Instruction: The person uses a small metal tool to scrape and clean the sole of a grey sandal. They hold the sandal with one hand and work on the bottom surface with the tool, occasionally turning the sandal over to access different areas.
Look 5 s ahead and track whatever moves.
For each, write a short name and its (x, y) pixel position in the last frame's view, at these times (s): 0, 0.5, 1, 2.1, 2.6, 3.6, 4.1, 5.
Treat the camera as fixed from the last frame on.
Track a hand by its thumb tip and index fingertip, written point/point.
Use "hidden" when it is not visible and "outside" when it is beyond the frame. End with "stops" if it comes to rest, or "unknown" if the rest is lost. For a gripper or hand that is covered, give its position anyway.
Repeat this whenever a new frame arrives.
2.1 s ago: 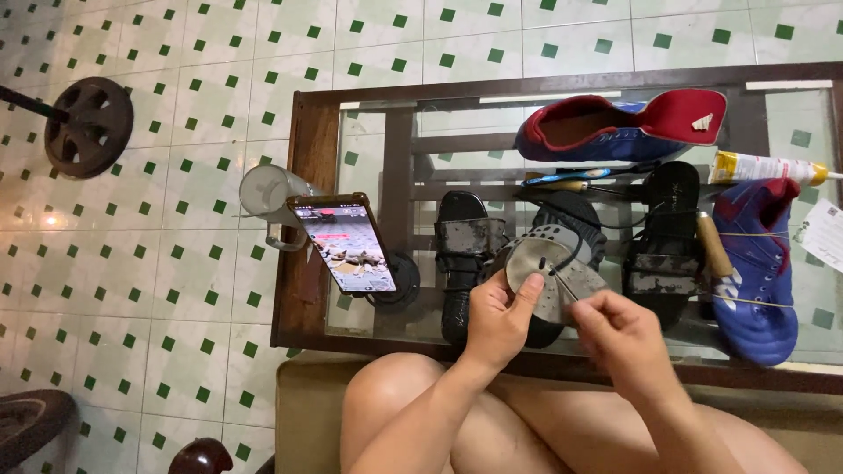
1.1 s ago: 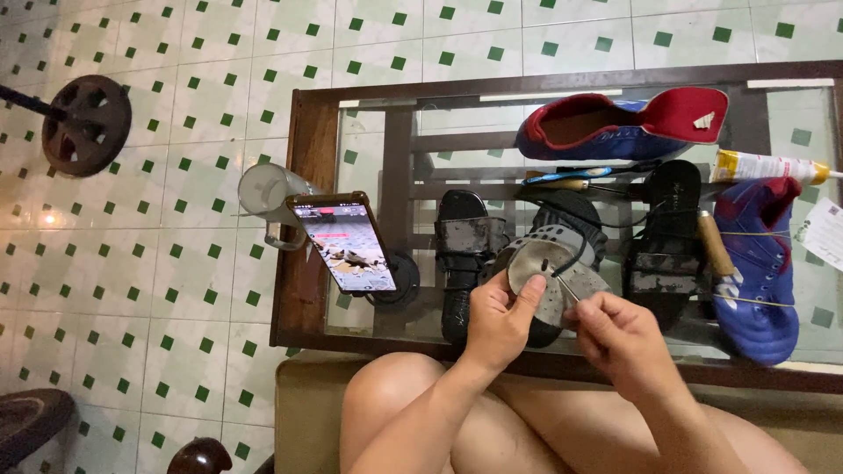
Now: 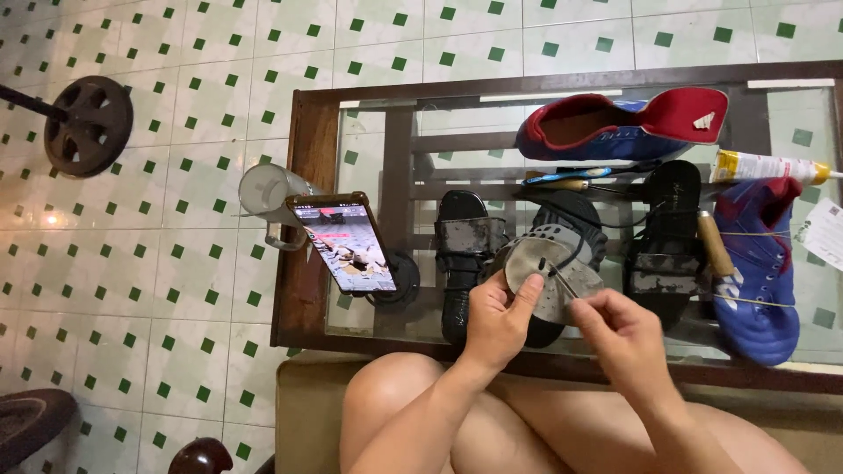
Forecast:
black lace: (577, 244) (575, 243) (570, 238) (573, 235) (572, 234) (559, 230) (564, 229) (577, 230)
right hand: (576, 304)/(576, 320) (583, 303)/(575, 326) (578, 303)/(585, 290) (576, 301)/(562, 309) (579, 303)/(583, 289) (580, 302)/(576, 295) (565, 304)/(571, 289) (575, 305)/(579, 293)

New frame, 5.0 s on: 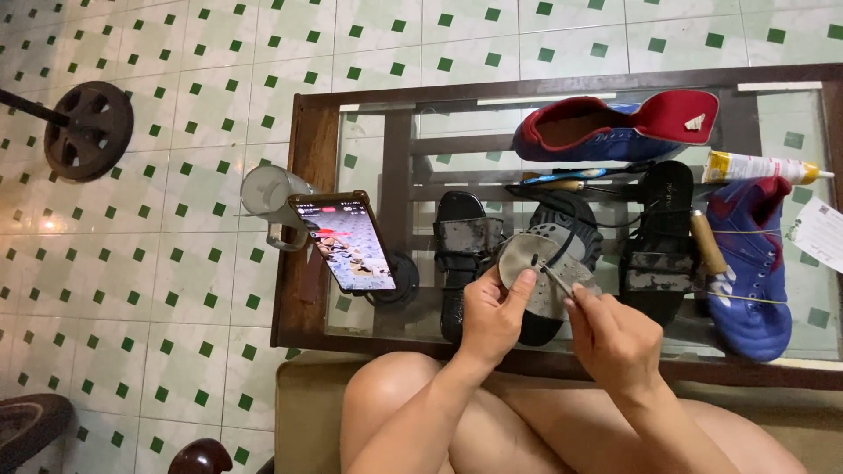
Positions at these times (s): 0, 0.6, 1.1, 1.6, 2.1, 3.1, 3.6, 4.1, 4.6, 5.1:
grey perforated sandal upper: (543, 266) (543, 265) (548, 251) (534, 267) (535, 270) (565, 265) (558, 263) (550, 259) stops
small metal tweezers: (558, 280) (559, 284) (583, 296) (574, 285) (560, 284) (573, 277) (570, 279) (564, 283) stops
left hand: (531, 274)/(537, 271) (530, 271)/(536, 268) (568, 320)/(512, 239) (562, 306)/(539, 266) (539, 281)/(541, 271) (552, 266)/(557, 272) (545, 268)/(555, 267) (540, 269)/(546, 272) (537, 274)/(544, 277) (538, 276)/(543, 286)
right hand: (572, 302)/(576, 291) (566, 304)/(575, 293) (590, 290)/(582, 311) (585, 303)/(586, 293) (582, 302)/(580, 286) (590, 301)/(596, 282) (590, 297)/(591, 290) (576, 305)/(583, 290) (575, 303)/(570, 308) (579, 305)/(577, 319)

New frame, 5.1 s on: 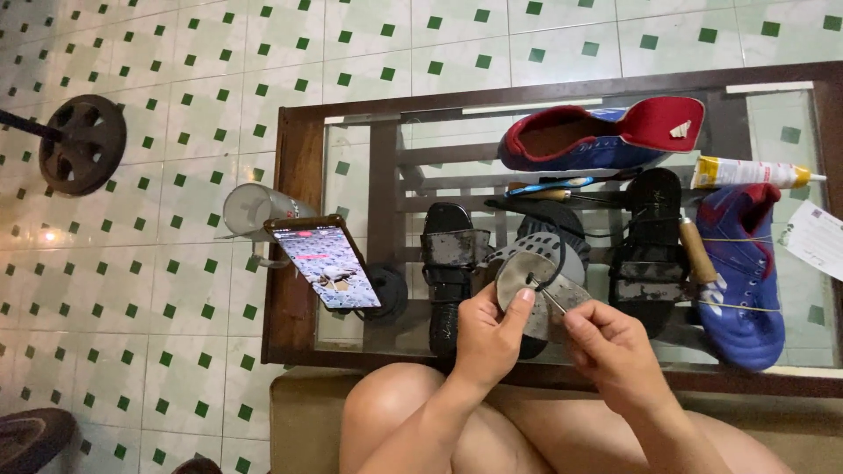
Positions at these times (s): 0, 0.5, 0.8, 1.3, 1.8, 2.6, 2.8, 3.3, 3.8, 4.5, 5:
grey perforated sandal upper: (539, 276) (540, 275) (534, 277) (534, 277) (533, 276) (558, 289) (560, 291) (548, 277) (552, 288) (552, 287) (541, 282)
small metal tweezers: (553, 302) (557, 303) (551, 301) (550, 300) (567, 296) (615, 302) (616, 304) (620, 312) (614, 274) (662, 251) (699, 246)
black lace: (562, 248) (566, 246) (564, 245) (563, 245) (567, 246) (584, 254) (585, 258) (588, 271) (597, 287) (616, 270) (609, 262)
left hand: (528, 292)/(534, 301) (531, 291)/(539, 298) (525, 287)/(531, 300) (523, 288)/(531, 293) (520, 288)/(516, 277) (537, 322)/(564, 324) (555, 328)/(560, 329) (556, 315)/(546, 313) (532, 288)/(520, 294) (527, 285)/(511, 293) (504, 279)/(508, 269)
right hand: (572, 319)/(570, 333) (577, 316)/(565, 334) (563, 324)/(574, 319) (566, 324)/(569, 317) (578, 323)/(587, 315) (591, 325)/(584, 308) (590, 323)/(582, 316) (591, 323)/(585, 320) (591, 298)/(591, 304) (634, 275)/(625, 273) (705, 270)/(692, 268)

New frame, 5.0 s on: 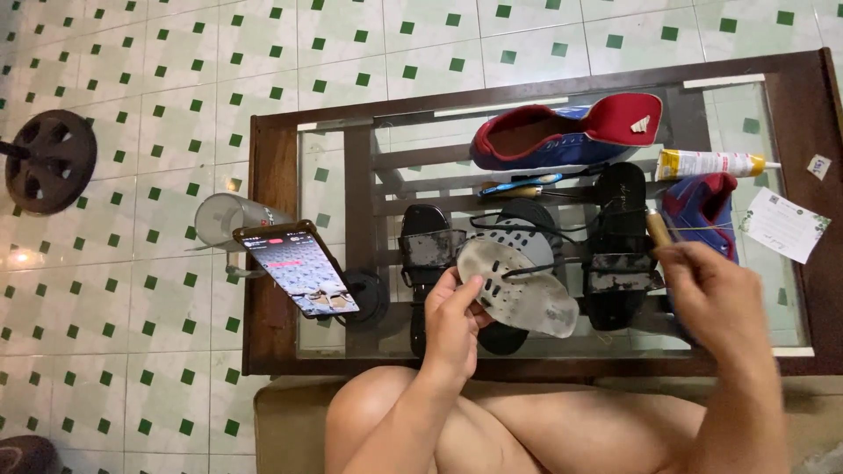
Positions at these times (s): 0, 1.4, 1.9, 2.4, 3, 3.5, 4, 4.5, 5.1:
grey perforated sandal upper: (514, 280) (494, 282) (490, 277) (496, 277) (512, 276) (514, 280) (512, 279) (511, 281) (519, 279)
small metal tweezers: (663, 237) hidden hidden hidden (547, 299) (583, 286) (568, 290) (574, 295) (558, 291)
black lace: (580, 257) hidden hidden (600, 337) (573, 366) (577, 351) (570, 357) (572, 364) (565, 369)
left hand: (478, 279)/(481, 269) (478, 268)/(467, 271) (466, 263)/(456, 263) (473, 270)/(473, 258) (499, 290)/(497, 276) (504, 290)/(504, 281) (504, 288)/(502, 277) (502, 288)/(498, 280) (512, 298)/(508, 284)

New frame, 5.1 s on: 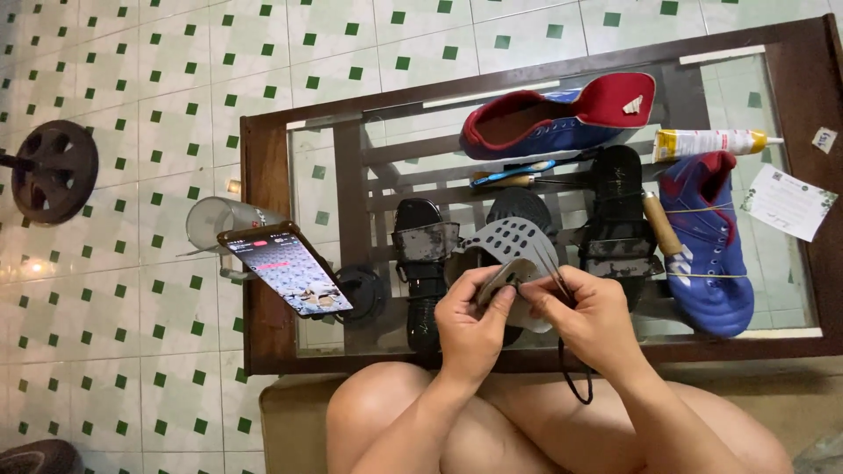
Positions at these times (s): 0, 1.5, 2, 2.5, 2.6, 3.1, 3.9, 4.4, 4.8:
grey perforated sandal upper: (516, 266) (516, 272) (517, 272) (530, 300) (531, 302) (518, 301) (513, 280) (511, 285) (503, 285)
small metal tweezers: (556, 276) (565, 272) (563, 293) (567, 310) (572, 310) (558, 319) (564, 312) (567, 369) (572, 323)
black lace: (565, 355) (554, 361) (555, 364) (553, 368) (571, 373) (568, 382) (538, 344) (542, 350) (546, 345)
left hand: (509, 285)/(505, 271) (521, 302)/(526, 295) (509, 308)/(517, 314) (488, 331)/(509, 297) (476, 278)/(510, 279) (514, 303)/(517, 306) (526, 305)/(520, 280) (499, 328)/(519, 304) (507, 333)/(517, 314)
right hand: (527, 293)/(525, 297) (535, 293)/(532, 290) (542, 291)/(539, 300) (544, 301)/(548, 306) (545, 301)/(552, 309) (546, 314)/(550, 320) (542, 298)/(546, 295) (547, 334)/(554, 326) (549, 344)/(556, 300)

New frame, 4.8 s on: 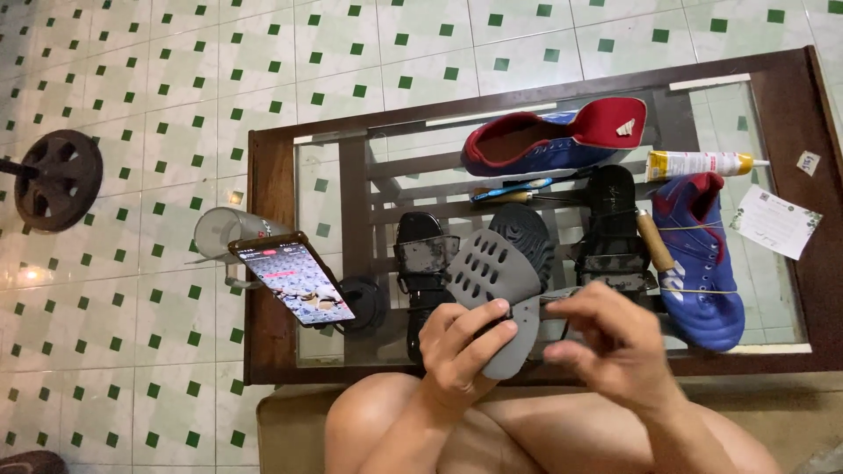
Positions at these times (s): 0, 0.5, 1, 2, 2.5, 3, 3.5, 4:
small metal tweezers: (566, 334) (544, 328) (532, 324) (534, 323) (550, 295) (532, 319) (518, 301) (517, 310)
black lace: (541, 355) (546, 347) (530, 328) (529, 329) (508, 328) (512, 327) (507, 341) (502, 349)
left hand: (504, 342)/(514, 325) (511, 341)/(511, 332) (511, 337)/(513, 329) (510, 336)/(514, 327) (499, 301)/(500, 287) (486, 296)/(490, 292) (480, 300)/(488, 285) (482, 298)/(485, 278)
right hand: (544, 355)/(551, 312) (573, 345)/(570, 334) (557, 338)/(559, 333) (553, 340)/(569, 348) (574, 316)/(571, 302) (551, 345)/(536, 308) (576, 301)/(539, 294) (570, 309)/(537, 302)

